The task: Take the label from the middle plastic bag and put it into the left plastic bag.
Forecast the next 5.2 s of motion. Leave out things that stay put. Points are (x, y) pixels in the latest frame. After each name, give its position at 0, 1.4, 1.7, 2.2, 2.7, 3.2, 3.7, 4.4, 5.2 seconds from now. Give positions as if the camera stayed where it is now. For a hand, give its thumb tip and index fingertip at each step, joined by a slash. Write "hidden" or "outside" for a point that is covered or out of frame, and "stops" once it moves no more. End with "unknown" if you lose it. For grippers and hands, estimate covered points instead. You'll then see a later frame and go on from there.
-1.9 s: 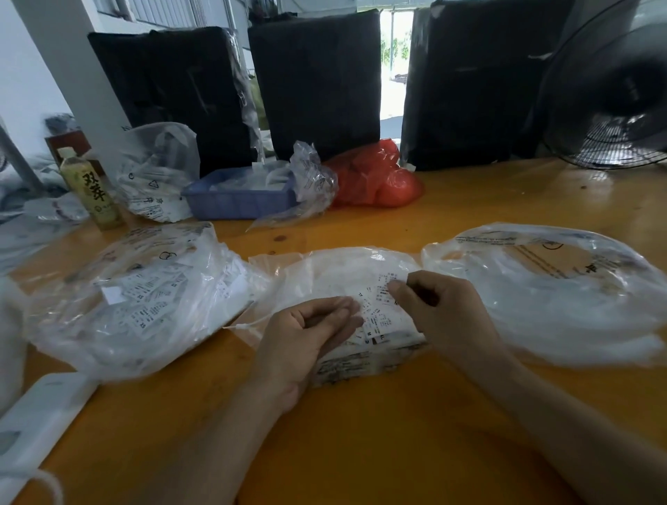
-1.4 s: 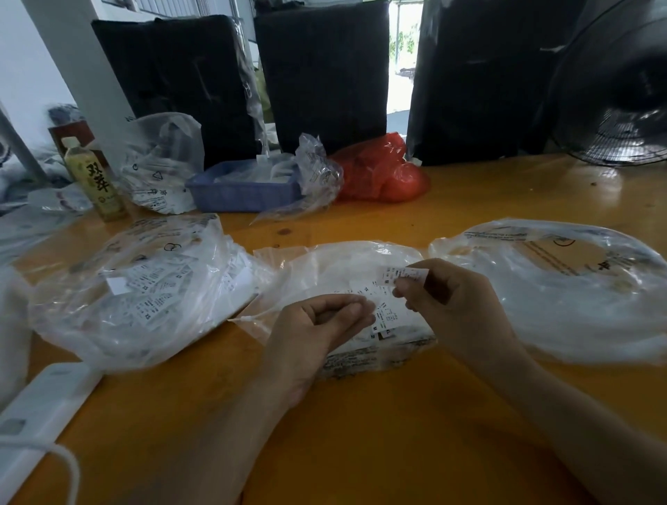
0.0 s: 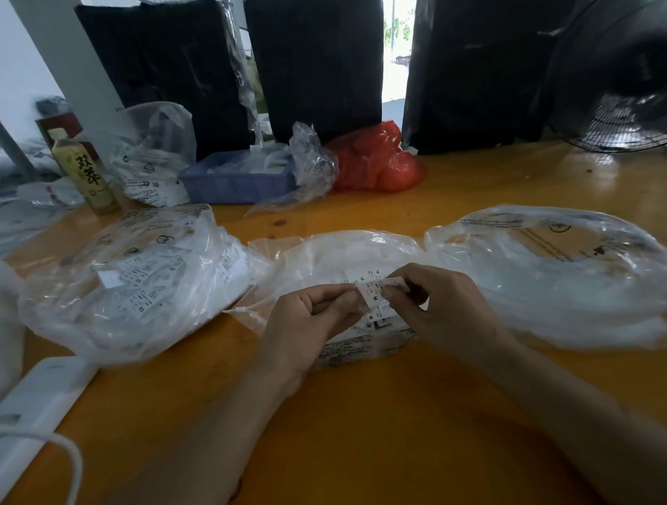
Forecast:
white printed label: (378, 291) (383, 290) (371, 301) (364, 299) (352, 311) (364, 290) (352, 287) hidden hidden
left hand: (358, 295)/(361, 285) (358, 297)/(360, 289) (359, 293)/(361, 286) (356, 291)/(359, 282) (355, 287)/(358, 278) (345, 293)/(349, 258) (345, 290)/(338, 251) (146, 290)/(152, 275) (208, 250)/(221, 234)
right hand: (386, 288)/(386, 288) (387, 285)/(393, 298) (383, 290)/(372, 298) (384, 289)/(374, 281) (366, 299)/(360, 287) (383, 282)/(378, 276) (386, 282)/(377, 277) (518, 275)/(511, 286) (532, 239)/(517, 253)

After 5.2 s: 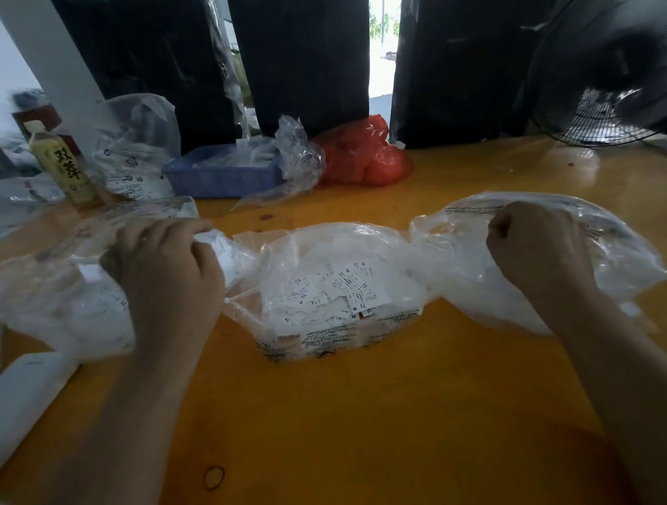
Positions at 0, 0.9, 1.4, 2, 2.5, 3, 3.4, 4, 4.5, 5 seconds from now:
white printed label: hidden hidden hidden hidden hidden hidden hidden hidden (355, 303) (385, 252)
small clear plastic sleeve: hidden (356, 284) (355, 282) (355, 288) (362, 283) (369, 277) (362, 278) (353, 280) (334, 281) (336, 277)
left hand: (190, 242)/(203, 226) (345, 284)/(348, 279) (345, 285)/(347, 285) (342, 276)/(346, 277) (267, 219)/(296, 209) (368, 263)/(364, 261) (319, 262)/(322, 258) (358, 282)/(352, 279) (332, 262)/(337, 260) (331, 260)/(341, 260)
right hand: (511, 228)/(497, 242) (367, 276)/(362, 257) (359, 289)/(355, 268) (363, 277)/(365, 282) (366, 269)/(368, 276) (369, 267)/(371, 270) (363, 301)/(360, 272) (362, 271)/(357, 271) (353, 283)/(359, 291) (385, 253)/(393, 245)

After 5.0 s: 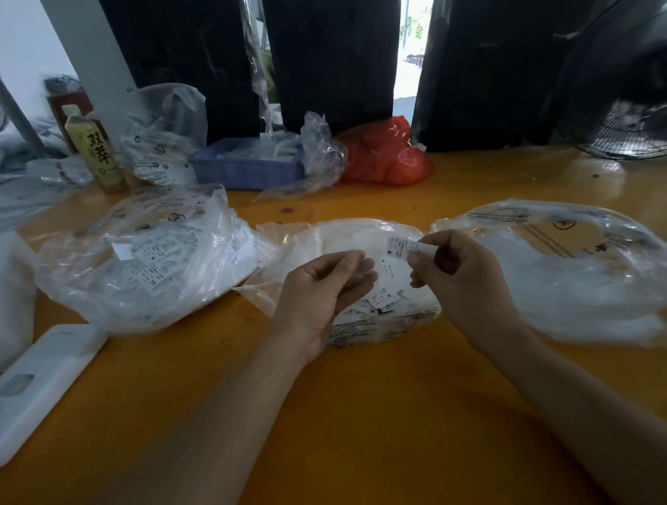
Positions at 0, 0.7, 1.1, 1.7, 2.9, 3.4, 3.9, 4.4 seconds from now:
white printed label: (410, 249) (397, 256) (397, 257) (397, 261) (395, 277) (392, 276) (382, 285) (369, 295)
small clear plastic sleeve: (361, 271) hidden hidden hidden (378, 288) (376, 285) (380, 287) (369, 295)
left hand: (357, 253)/(365, 254) (378, 272)/(377, 266) (383, 275)/(382, 271) (389, 285)/(388, 278) (378, 277)/(377, 272) (368, 270)/(371, 271) (378, 273)/(378, 270) (369, 264)/(371, 264)
right hand: (410, 250)/(418, 243) (414, 251)/(408, 243) (416, 250)/(408, 243) (416, 252)/(408, 247) (414, 264)/(403, 261) (413, 265)/(405, 261) (398, 272)/(406, 254) (387, 284)/(383, 271)

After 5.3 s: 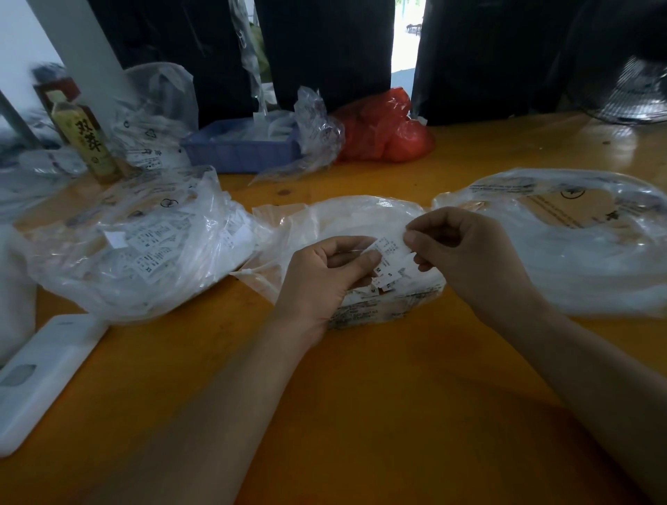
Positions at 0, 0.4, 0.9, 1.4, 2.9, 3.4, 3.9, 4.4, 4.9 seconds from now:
white printed label: (386, 258) (225, 171) hidden hidden hidden hidden hidden hidden hidden
small clear plastic sleeve: (386, 258) (227, 168) hidden hidden hidden hidden hidden hidden hidden
small clear plastic sleeve: hidden hidden hidden hidden hidden (381, 264) (347, 244) (337, 240) (349, 248)
left hand: (379, 255)/(373, 238) (206, 188)/(203, 160) (163, 250)/(162, 230) (284, 193)/(302, 189) (381, 260)/(385, 268) (376, 253)/(374, 252) (352, 235)/(353, 238) (334, 231)/(339, 228) (354, 241)/(351, 239)
right hand: (407, 232)/(411, 229) (468, 191)/(468, 188) (526, 241)/(524, 247) (459, 204)/(460, 203) (386, 251)/(381, 240) (391, 250)/(390, 241) (386, 250)/(383, 247) (374, 265)/(370, 238) (391, 249)/(392, 244)

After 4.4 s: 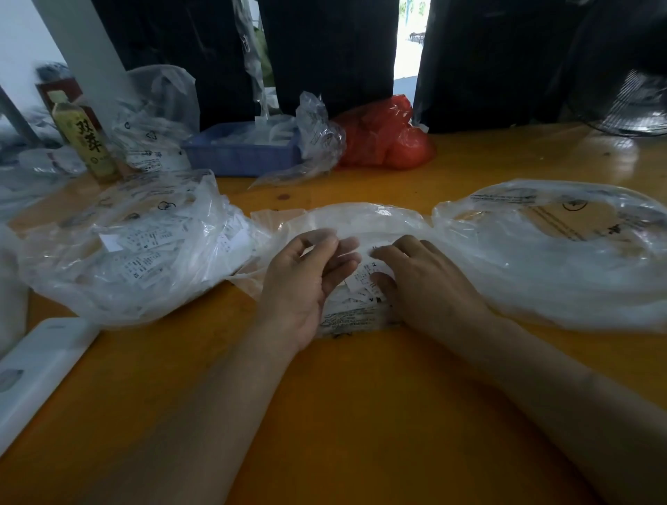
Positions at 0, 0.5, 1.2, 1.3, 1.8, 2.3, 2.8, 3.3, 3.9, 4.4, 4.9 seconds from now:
white printed label: hidden (385, 257) (393, 244) (393, 244) (387, 245) (389, 252) (385, 269) (375, 279) (153, 225) hidden hidden
small clear plastic sleeve: (336, 248) (348, 256) hidden hidden hidden (374, 273) (379, 274) (375, 279) (153, 225) hidden hidden
left hand: (332, 238)/(338, 236) (353, 249)/(350, 247) (379, 271)/(384, 264) (379, 272)/(384, 264) (382, 275)/(384, 266) (369, 259)/(377, 254) (375, 258)/(378, 253) (379, 257)/(382, 246) (130, 228)/(142, 213) (148, 232)/(142, 214) (310, 226)/(326, 222)
right hand: (373, 274)/(370, 246) (390, 258)/(391, 252) (403, 243)/(413, 232) (402, 244)/(414, 234) (399, 246)/(409, 237) (408, 245)/(401, 237) (397, 256)/(395, 232) (387, 264)/(388, 258) (546, 228)/(535, 236) (504, 246)/(508, 236) (503, 239)/(495, 248)

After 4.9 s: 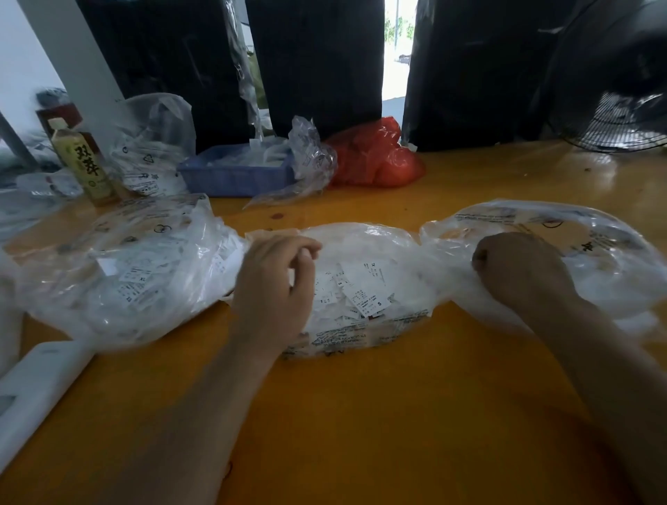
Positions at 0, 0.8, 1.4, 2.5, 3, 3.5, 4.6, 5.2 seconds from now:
white printed label: hidden hidden hidden hidden (378, 271) (399, 237) (365, 290) (370, 282)
small clear plastic sleeve: hidden (372, 287) (364, 280) (329, 273) (335, 276) (345, 281) (362, 291) (370, 282)
left hand: (301, 247)/(317, 242) (363, 274)/(372, 273) (343, 258)/(352, 260) (326, 263)/(329, 257) (332, 266)/(334, 258) (345, 265)/(352, 266) (355, 272)/(360, 267) (365, 282)/(359, 265)
right hand: (488, 254)/(481, 263) (383, 267)/(390, 295) (380, 264)/(386, 290) (366, 286)/(367, 276) (388, 261)/(383, 267) (404, 246)/(406, 248) (376, 276)/(379, 254) (383, 267)/(381, 259)

